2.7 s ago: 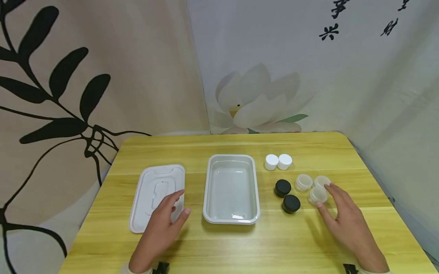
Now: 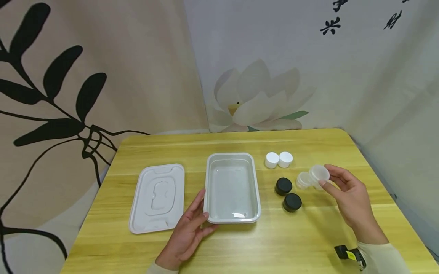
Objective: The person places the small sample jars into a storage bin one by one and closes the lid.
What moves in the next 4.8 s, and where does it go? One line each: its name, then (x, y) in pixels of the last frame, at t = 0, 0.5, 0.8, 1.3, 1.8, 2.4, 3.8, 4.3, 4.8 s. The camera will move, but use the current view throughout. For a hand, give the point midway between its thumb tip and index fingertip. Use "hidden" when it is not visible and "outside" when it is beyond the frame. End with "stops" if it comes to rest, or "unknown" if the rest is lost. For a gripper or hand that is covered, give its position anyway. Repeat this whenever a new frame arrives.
small clear plastic jar: (318, 177) (267, 160) (240, 162) (222, 168) (219, 173) stops
right hand: (317, 174) (266, 159) (239, 160) (220, 165) (217, 169) (225, 161) (323, 175) stops

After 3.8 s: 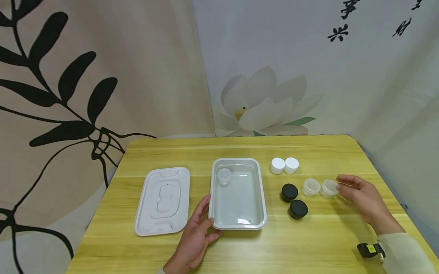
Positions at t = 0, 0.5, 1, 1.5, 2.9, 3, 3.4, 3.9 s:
small clear plastic jar: (329, 189) (329, 187) (331, 186) (328, 169) (226, 183) (225, 185) (223, 189) (224, 190)
right hand: (330, 181) (328, 185) (331, 184) (326, 168) (223, 182) (222, 183) stops

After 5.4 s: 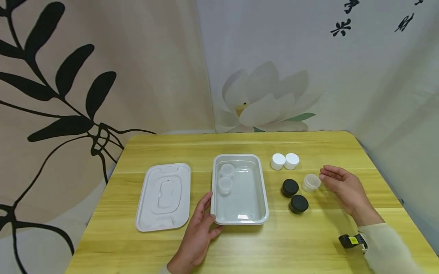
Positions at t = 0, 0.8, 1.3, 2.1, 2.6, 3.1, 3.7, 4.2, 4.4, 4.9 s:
small clear plastic jar: (311, 183) (311, 181) (302, 166) (246, 169) (229, 190) (224, 199) stops
right hand: (317, 171) (308, 176) (299, 163) (244, 168) (226, 189) (220, 197) (222, 198) (224, 194) (228, 187) (255, 176)

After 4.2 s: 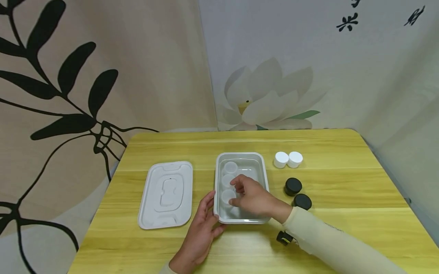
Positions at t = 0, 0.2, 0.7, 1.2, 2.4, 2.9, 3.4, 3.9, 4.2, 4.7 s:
small black jar: (302, 202) (302, 202) (302, 202) (302, 202) (299, 204) (300, 202) (277, 178) (253, 168) (248, 164) (245, 163)
right hand: (226, 193) (231, 186) (258, 175) (295, 182) (298, 204) (299, 199) (276, 175) (250, 164) (245, 162) (242, 160)

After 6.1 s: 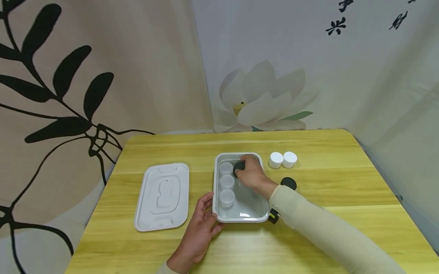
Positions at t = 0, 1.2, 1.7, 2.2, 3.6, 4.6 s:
small black jar: (289, 184) (289, 184) (289, 184) (286, 185) (262, 168) (239, 175)
right hand: (236, 163) (244, 162) (276, 164) (289, 178) (262, 168) (238, 174)

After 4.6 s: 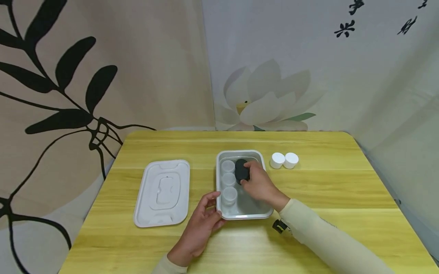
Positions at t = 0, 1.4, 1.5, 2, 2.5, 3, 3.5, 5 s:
small white jar: (291, 160) (291, 160) (291, 160) (291, 160) (291, 160) (291, 160) (291, 160) (260, 174)
right hand: (240, 173) (240, 174) (241, 173) (276, 154) (293, 154) (288, 159) (288, 159) (256, 173)

